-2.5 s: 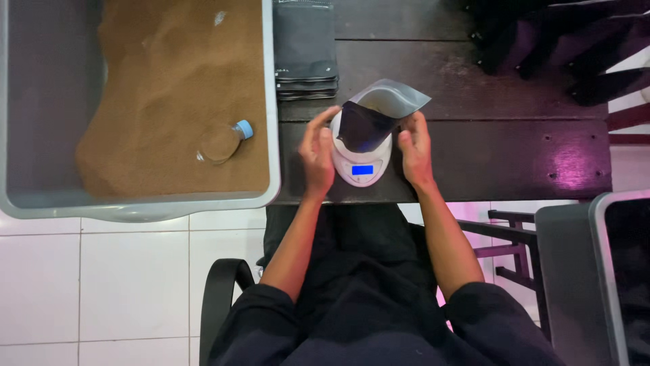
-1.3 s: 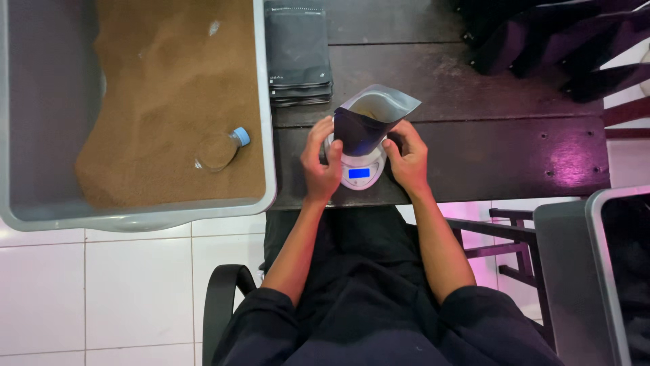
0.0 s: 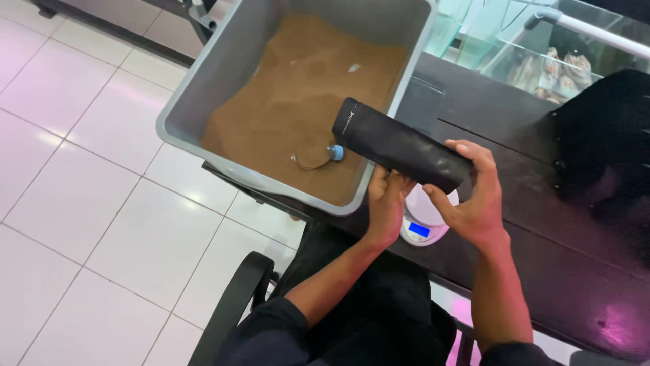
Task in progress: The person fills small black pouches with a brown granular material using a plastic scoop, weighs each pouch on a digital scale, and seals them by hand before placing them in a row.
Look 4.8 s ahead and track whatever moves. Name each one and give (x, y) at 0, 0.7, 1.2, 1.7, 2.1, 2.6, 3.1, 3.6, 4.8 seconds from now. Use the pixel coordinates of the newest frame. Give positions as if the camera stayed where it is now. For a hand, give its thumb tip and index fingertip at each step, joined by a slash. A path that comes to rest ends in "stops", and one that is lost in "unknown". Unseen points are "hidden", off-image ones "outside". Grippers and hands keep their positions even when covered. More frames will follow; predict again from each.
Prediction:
black stand-up pouch: (401, 145) (393, 144) (406, 148) (457, 185) (454, 186) (454, 186) (454, 186) (454, 186) (355, 106)
left hand: (401, 169)/(400, 152) (399, 169)/(402, 154) (389, 173)/(395, 156) (424, 186)/(434, 174) (417, 181)/(428, 162) (382, 162)/(393, 154) (386, 163)/(396, 156) (402, 175)/(409, 162) (405, 149)/(315, 93)
right hand: (422, 185)/(460, 147) (420, 176)/(452, 123) (415, 193)/(448, 154) (428, 211)/(463, 189) (466, 217)/(479, 190) (480, 211)/(484, 198) (479, 211)/(480, 198) (471, 211)/(477, 201) (381, 155)/(388, 147)

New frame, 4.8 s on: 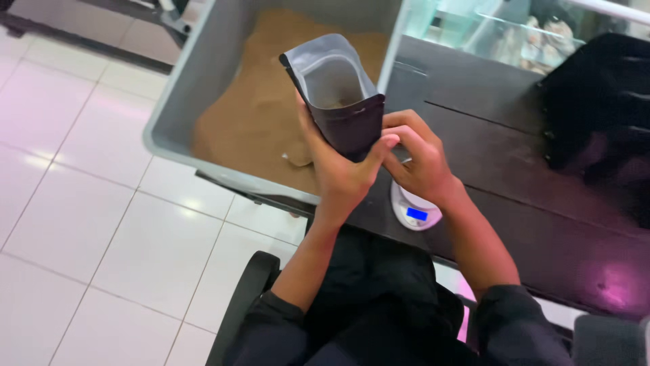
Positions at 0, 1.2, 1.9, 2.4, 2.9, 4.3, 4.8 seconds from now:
black stand-up pouch: (339, 100) (276, 108) (295, 106) (303, 109) (299, 107) (455, 167) (442, 169)
clear plastic bottle scoop with blue cap: (300, 155) (331, 67) (357, 32) (319, 59) (345, 48) (320, 157) (320, 157)
left hand: (393, 140)/(297, 92) (300, 133)/(247, 101) (309, 134)/(262, 100) (316, 137)/(269, 98) (311, 135)/(265, 99) (437, 170)/(436, 140) (393, 152)/(399, 130)
right hand: (371, 148)/(377, 138) (351, 108)/(328, 83) (377, 40)/(370, 15) (337, 62)/(311, 34) (358, 57)/(355, 36) (437, 191)/(447, 152) (466, 210)/(482, 168)

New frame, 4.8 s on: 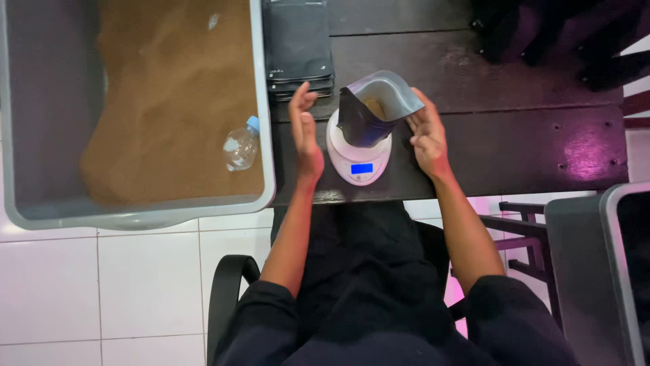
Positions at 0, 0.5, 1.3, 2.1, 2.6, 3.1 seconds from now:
black stand-up pouch: (373, 110) (373, 110) (373, 110) (329, 89) (287, 108) (275, 109)
left hand: (303, 115)/(304, 84) (293, 115)/(302, 96) (308, 114)/(308, 99) (311, 114)/(314, 120) (300, 127)/(277, 106) (303, 126)/(277, 105)
right hand: (411, 143)/(414, 91) (412, 132)/(417, 91) (400, 120)/(401, 100) (351, 151)/(372, 104) (326, 136)/(336, 83) (326, 128)/(315, 68)

